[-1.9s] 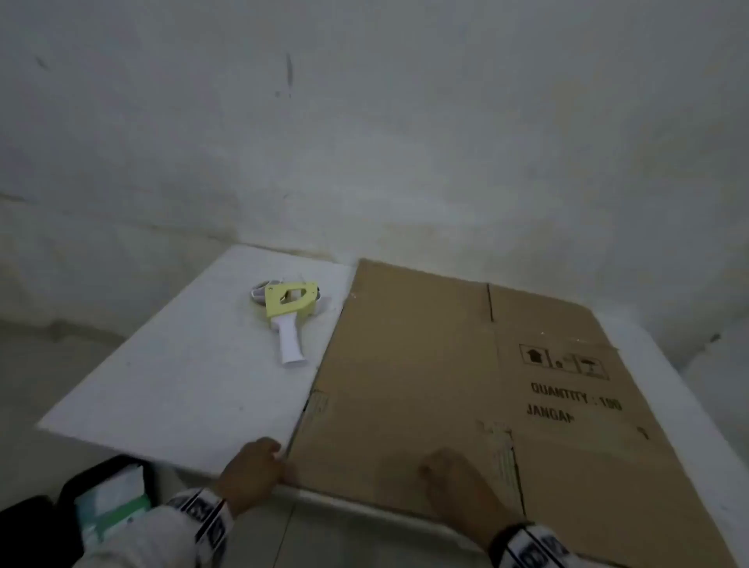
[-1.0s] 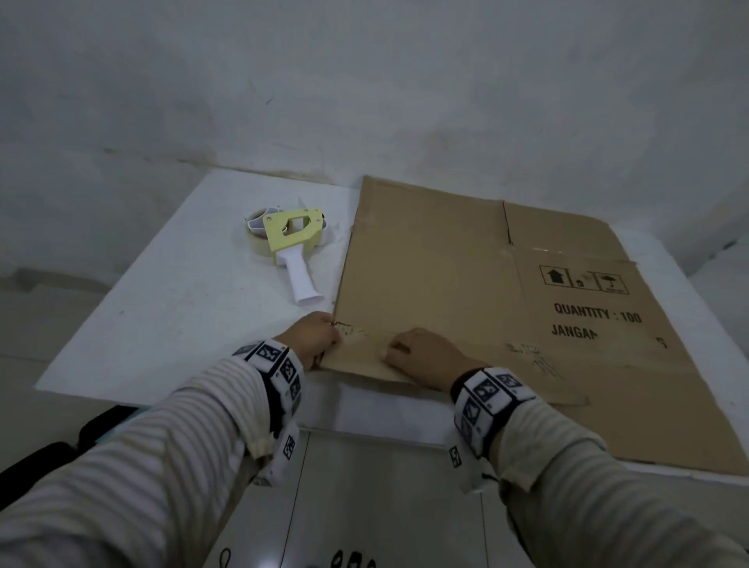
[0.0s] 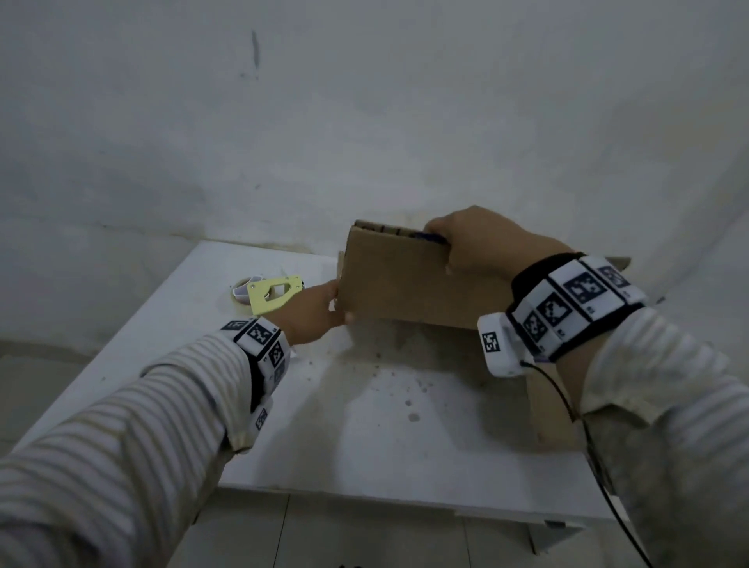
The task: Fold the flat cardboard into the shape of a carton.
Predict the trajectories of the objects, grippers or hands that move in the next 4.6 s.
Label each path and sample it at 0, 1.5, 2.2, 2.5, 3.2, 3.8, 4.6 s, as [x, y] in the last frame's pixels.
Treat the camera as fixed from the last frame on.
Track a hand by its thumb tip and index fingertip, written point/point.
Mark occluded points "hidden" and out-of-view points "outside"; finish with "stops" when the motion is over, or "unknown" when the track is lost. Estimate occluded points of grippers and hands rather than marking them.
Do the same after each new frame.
brown cardboard carton: [468, 305] [469, 274] [477, 265] [470, 270] [475, 300] [487, 283] [479, 282]
left hand: [352, 313]/[354, 290] [361, 229]/[377, 240] [350, 227]/[346, 250] [365, 247]/[376, 201] [396, 266]/[400, 227] [530, 255]/[517, 235] [532, 254]/[529, 250]
right hand: [450, 252]/[424, 242] [476, 217]/[472, 198] [423, 278]/[418, 223] [415, 274]/[419, 230] [535, 273]/[537, 261] [547, 287]/[531, 255] [605, 227]/[606, 220]

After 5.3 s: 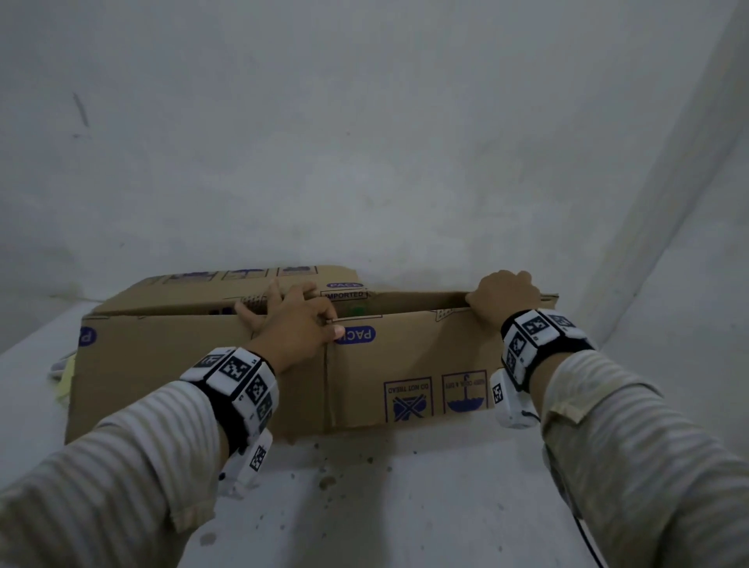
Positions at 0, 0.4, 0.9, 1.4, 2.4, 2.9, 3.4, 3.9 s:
brown cardboard carton: [316, 357] [302, 352] [298, 371] [271, 414] [289, 466] [287, 486] [271, 472] [246, 470]
left hand: [344, 331]/[335, 335] [321, 342]/[311, 350] [250, 364]/[237, 371] [186, 381]/[177, 384] [143, 442]/[114, 441] [118, 453]/[104, 401] [80, 468]/[73, 442] [46, 398]/[92, 389]
right hand: [480, 295]/[489, 308] [484, 303]/[495, 321] [486, 359]/[498, 381] [477, 395]/[482, 427] [516, 453]/[512, 490] [382, 460]/[397, 456] [119, 448]/[152, 440] [91, 426]/[125, 430]

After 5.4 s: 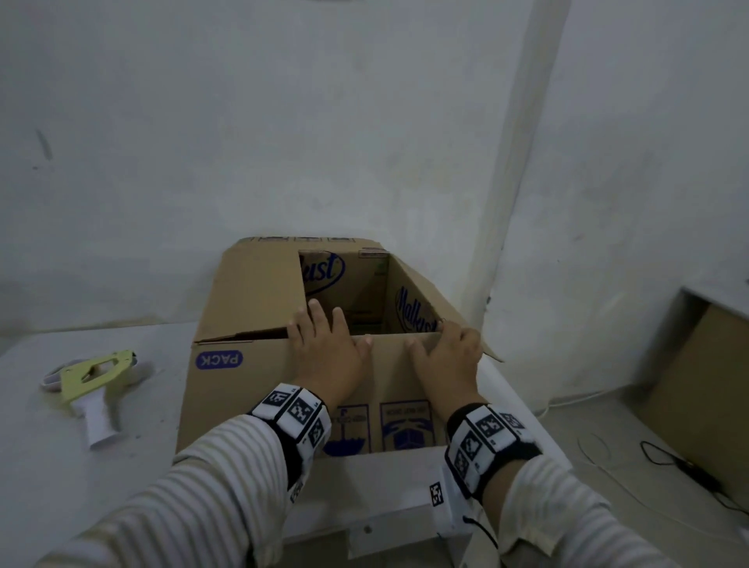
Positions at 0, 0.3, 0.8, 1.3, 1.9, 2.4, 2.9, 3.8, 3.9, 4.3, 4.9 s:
brown cardboard carton: [334, 349] [332, 349] [324, 348] [341, 345] [342, 351] [343, 345] [332, 355] [332, 343] [330, 340] [338, 342] [361, 361]
left hand: [366, 332]/[336, 304] [366, 334]/[335, 310] [326, 362]/[307, 316] [191, 369]/[222, 331] [204, 326]/[199, 347] [217, 329]/[197, 345] [220, 265]/[219, 254] [240, 243]/[245, 245] [233, 234]/[237, 235] [213, 193]/[233, 208] [230, 280]/[240, 272]
right hand: [414, 339]/[440, 325] [419, 342]/[453, 314] [371, 356]/[362, 332] [301, 463]/[268, 395] [320, 274]/[314, 242] [321, 331]/[333, 321] [284, 252]/[302, 260] [327, 243]/[325, 237] [320, 235]/[319, 216] [317, 206]/[327, 207] [305, 281]/[315, 278]

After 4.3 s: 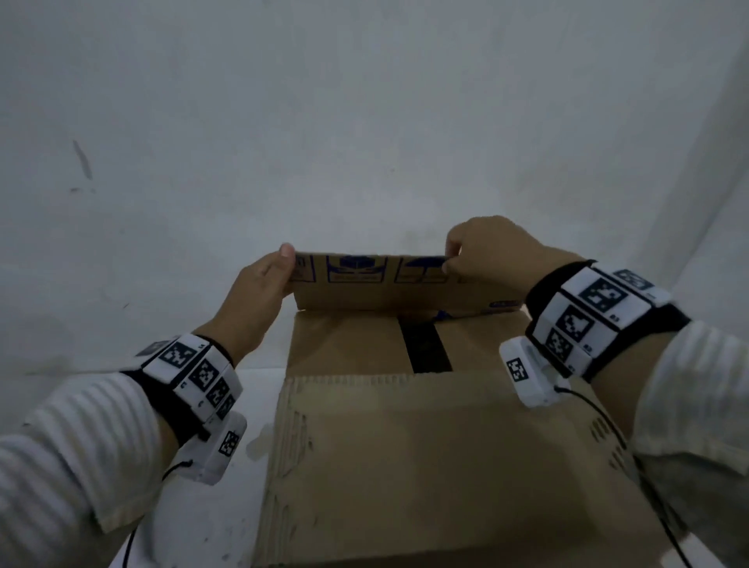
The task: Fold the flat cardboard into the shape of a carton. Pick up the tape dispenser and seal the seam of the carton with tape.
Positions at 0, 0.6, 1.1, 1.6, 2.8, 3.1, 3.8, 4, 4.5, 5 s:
brown cardboard carton: [433, 427] [462, 463] [427, 440] stops
yellow and white tape dispenser: [119, 478] [119, 478] [119, 478] [110, 469] [26, 326] [109, 299] [275, 290] [290, 280] [289, 300] [330, 306]
left hand: [290, 243]/[316, 264] [311, 386]/[322, 362] [114, 421]/[134, 401] [38, 544]/[40, 539] [30, 380]/[104, 393] [89, 356]/[121, 354] [216, 341]/[239, 343] [229, 341]/[253, 341] [239, 371]/[255, 367] [233, 379]/[242, 380]
right hand: [444, 263]/[455, 261] [429, 398]/[438, 381] [67, 390]/[105, 373] [89, 523]/[108, 504] [62, 336]/[55, 338] [109, 335]/[105, 329] [307, 339]/[321, 339] [328, 332]/[343, 329] [338, 353]/[352, 351] [388, 346]/[392, 350]

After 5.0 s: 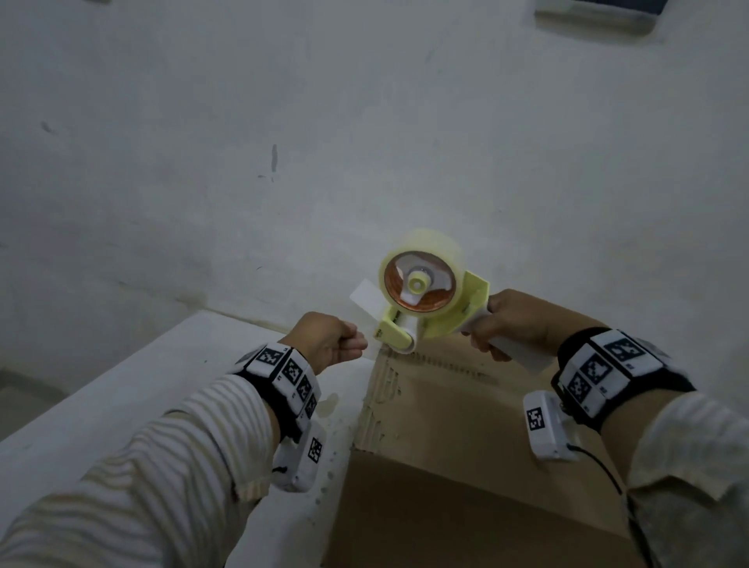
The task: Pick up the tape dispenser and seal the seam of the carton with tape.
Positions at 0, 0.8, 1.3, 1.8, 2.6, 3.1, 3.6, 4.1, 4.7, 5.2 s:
brown cardboard carton: [480, 457] [480, 457] [480, 457] [480, 457] [480, 457] [463, 458] [447, 458] [454, 464] [463, 474] [461, 481]
yellow and white tape dispenser: [435, 300] [435, 323] [435, 325] [434, 325] [418, 318] [458, 331] [454, 331] [522, 355] [586, 371] [601, 378]
left hand: [350, 333]/[356, 335] [366, 362]/[369, 366] [372, 372]/[355, 383] [382, 339]/[387, 369] [377, 369]/[377, 369] unknown
right hand: [475, 340]/[479, 341] [479, 365]/[481, 363] [481, 369]/[482, 369] [484, 375]/[483, 366] [472, 354]/[474, 346] [480, 366]/[488, 356] [484, 375]/[473, 355] [547, 396]/[546, 396] [604, 417]/[575, 390] [619, 420]/[580, 379]

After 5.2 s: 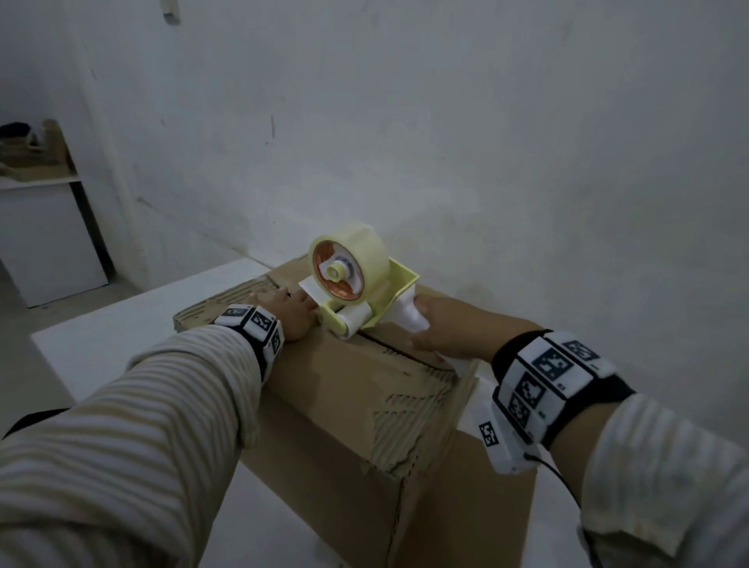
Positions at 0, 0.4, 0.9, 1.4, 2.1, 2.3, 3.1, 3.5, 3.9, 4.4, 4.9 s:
brown cardboard carton: [351, 410] [348, 404] [344, 401] [341, 399] [343, 398] [344, 395] [340, 396] [342, 398] [341, 401] [377, 400] [377, 400]
yellow and white tape dispenser: [365, 288] [418, 310] [428, 323] [496, 336] [530, 357] [524, 364] [537, 397] [563, 408] [585, 348] [514, 210] [498, 205]
left hand: [318, 309]/[313, 286] [321, 314]/[308, 307] [362, 340]/[352, 323] [364, 344]/[355, 328] [446, 406]/[418, 356] [455, 414]/[424, 362] [456, 421]/[440, 367] [442, 426]/[465, 384] [473, 420]/[467, 408] [437, 231]/[459, 260] [442, 229]/[452, 242]
right hand: [404, 342]/[400, 306] [468, 366]/[459, 340] [479, 388]/[489, 393] [569, 410]/[557, 384] [592, 442]/[586, 413] [587, 447]/[578, 412] [579, 491]/[583, 479] [607, 493]/[606, 487] [608, 438]/[611, 434] [507, 296]/[522, 292] [471, 280]/[491, 279]

